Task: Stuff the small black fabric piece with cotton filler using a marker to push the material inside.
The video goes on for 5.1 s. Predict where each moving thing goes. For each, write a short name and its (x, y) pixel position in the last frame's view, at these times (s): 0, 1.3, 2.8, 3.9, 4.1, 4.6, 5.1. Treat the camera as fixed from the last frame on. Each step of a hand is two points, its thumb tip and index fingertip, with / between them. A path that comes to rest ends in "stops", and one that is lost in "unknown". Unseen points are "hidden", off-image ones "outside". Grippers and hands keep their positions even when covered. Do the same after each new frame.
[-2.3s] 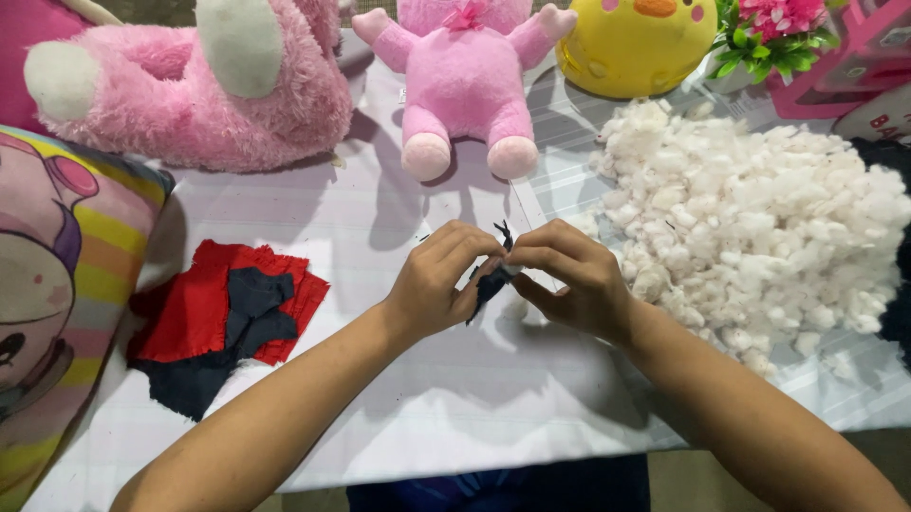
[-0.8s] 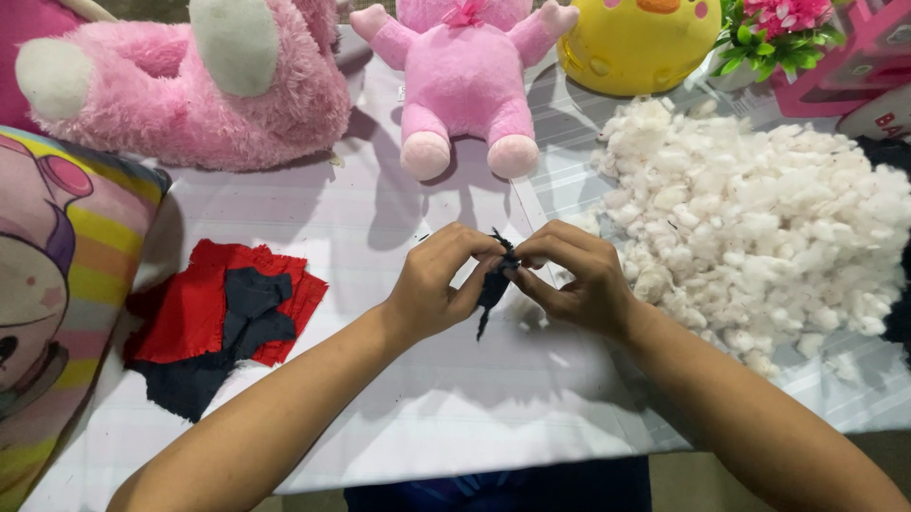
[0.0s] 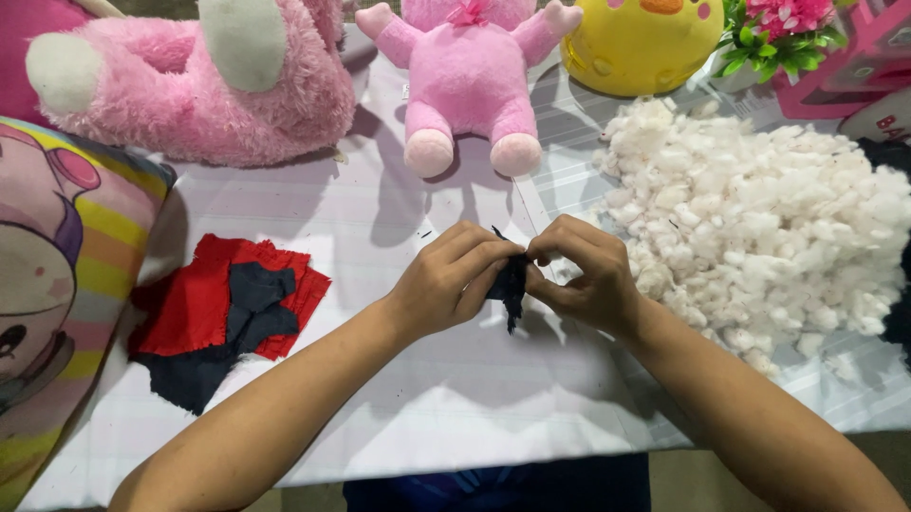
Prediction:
small black fabric piece: (510, 282) (516, 285) (507, 280) (500, 269) (498, 269) (497, 254) (480, 220)
small white cotton tuft: hidden hidden (519, 257) hidden hidden hidden (491, 207)
left hand: (503, 254)/(518, 250) (507, 260)/(516, 256) (507, 258)/(516, 256) (504, 260)/(517, 255) (500, 255)/(511, 249) (506, 258)/(514, 237) (457, 215)/(466, 193)

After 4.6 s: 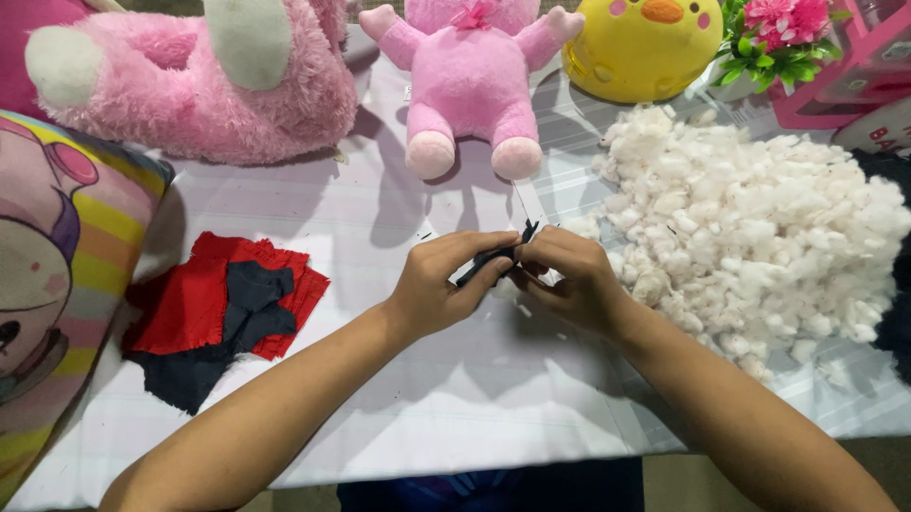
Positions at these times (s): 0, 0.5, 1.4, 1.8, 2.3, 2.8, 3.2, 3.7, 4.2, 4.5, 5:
small black fabric piece: (498, 256) (482, 221) (496, 234) (510, 253) (504, 240) (502, 268) (503, 272) (499, 268) (499, 257) (501, 255) (500, 249)
small white cotton tuft: hidden (493, 208) (515, 230) hidden hidden hidden hidden hidden hidden hidden (507, 250)
left hand: (508, 259)/(516, 238) (460, 216)/(469, 194) (490, 235)/(500, 223) (505, 253)/(511, 250) (504, 254)/(511, 245) (494, 235)/(507, 229) (498, 244)/(506, 235) (498, 246)/(504, 240) (500, 241)/(504, 238) stops
right hand: (508, 271)/(508, 263) (517, 258)/(525, 254) (525, 240)/(519, 236) (516, 250)/(509, 249) (515, 254)/(506, 248) (515, 255)/(505, 252) (515, 257)/(504, 255) (515, 267)/(501, 261) (518, 248)/(509, 237) (514, 251)/(508, 248) (522, 258)/(508, 257)

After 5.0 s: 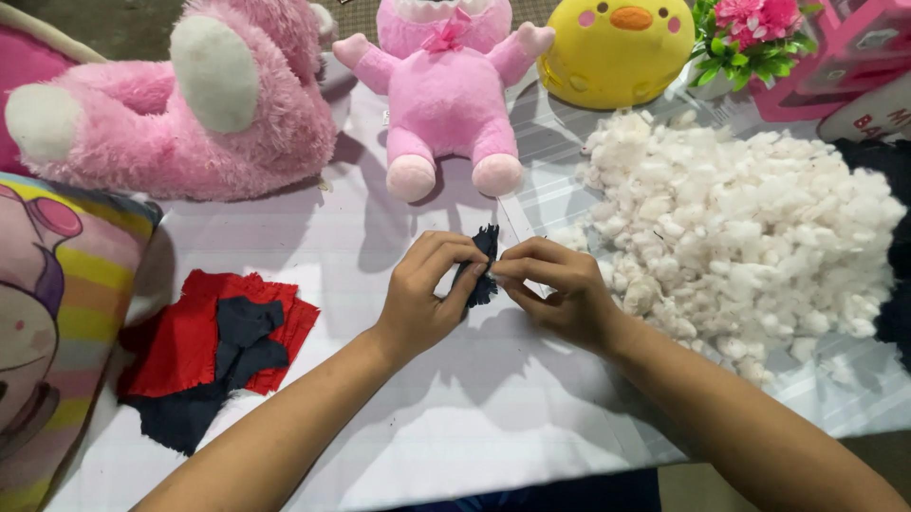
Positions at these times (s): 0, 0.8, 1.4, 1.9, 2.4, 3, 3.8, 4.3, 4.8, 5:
small black fabric piece: (483, 270) (486, 282) (487, 273) (484, 280) (484, 292) (479, 305) (477, 298) (481, 301) (487, 310) (487, 311)
left hand: (482, 260)/(485, 263) (484, 269)/(487, 269) (499, 283)/(499, 252) (479, 265)/(494, 256) (491, 273)/(493, 260) (479, 261)/(484, 265) (480, 267)/(483, 261) stops
right hand: (506, 276)/(491, 278) (493, 282)/(498, 273) (501, 265)/(502, 262) (497, 269)/(500, 268) (502, 272)/(496, 270) (499, 282)/(486, 282) (503, 272)/(493, 272) (501, 272)/(498, 270) (510, 274)/(489, 272) (508, 278)/(487, 278)

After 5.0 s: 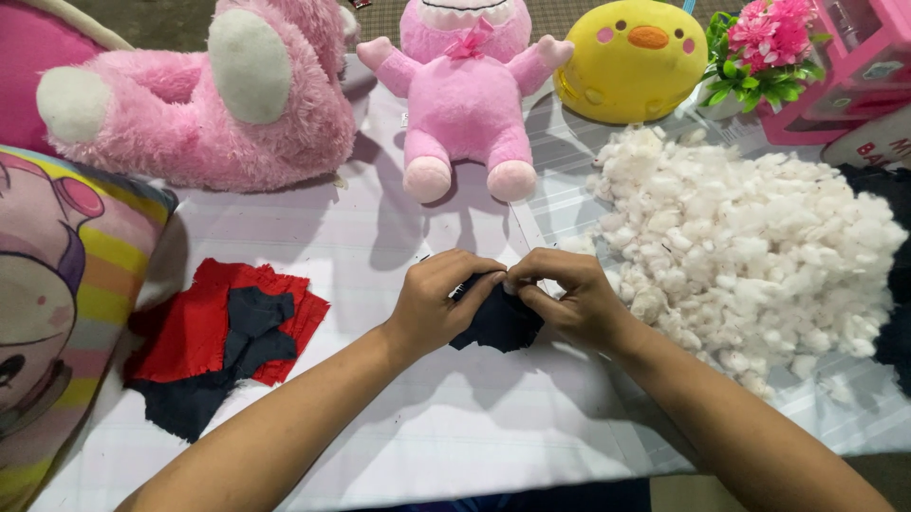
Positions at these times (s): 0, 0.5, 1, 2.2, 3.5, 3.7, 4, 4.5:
small black fabric piece: (500, 316) (495, 314) (496, 317) (495, 319) (496, 301) (502, 283) stops
small white cotton tuft: (510, 284) (503, 278) (504, 282) hidden hidden (508, 269) stops
left hand: (500, 272)/(505, 272) (495, 266)/(499, 264) (498, 270)/(502, 269) (497, 269)/(502, 268) (497, 267)/(495, 257) (506, 274)/(497, 263) stops
right hand: (520, 284)/(500, 283) (515, 284)/(504, 279) (513, 285)/(498, 280) (509, 299)/(499, 294) (518, 276)/(504, 269) (522, 274)/(511, 265) (521, 268)/(512, 258) (515, 272)/(516, 261)

